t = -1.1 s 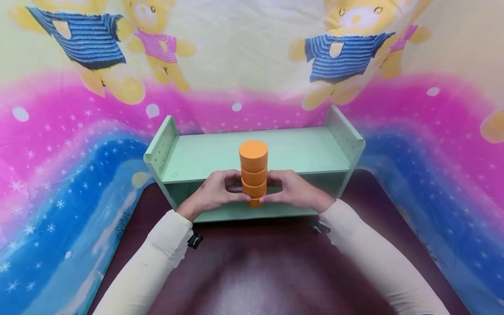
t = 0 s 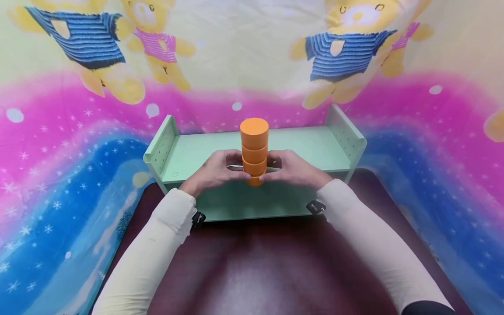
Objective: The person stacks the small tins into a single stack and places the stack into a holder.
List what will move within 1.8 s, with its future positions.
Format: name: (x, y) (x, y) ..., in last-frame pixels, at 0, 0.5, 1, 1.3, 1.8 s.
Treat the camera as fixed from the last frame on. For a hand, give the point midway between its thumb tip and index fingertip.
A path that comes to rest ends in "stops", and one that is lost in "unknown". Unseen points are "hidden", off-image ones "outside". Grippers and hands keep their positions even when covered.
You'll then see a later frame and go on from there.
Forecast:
stack of orange round tins: (254, 152) (253, 145) (252, 139) (252, 137) (252, 135)
left hand: (254, 168) (252, 161) (252, 155) (253, 152) (252, 150)
right hand: (259, 170) (257, 163) (256, 157) (256, 154) (256, 152)

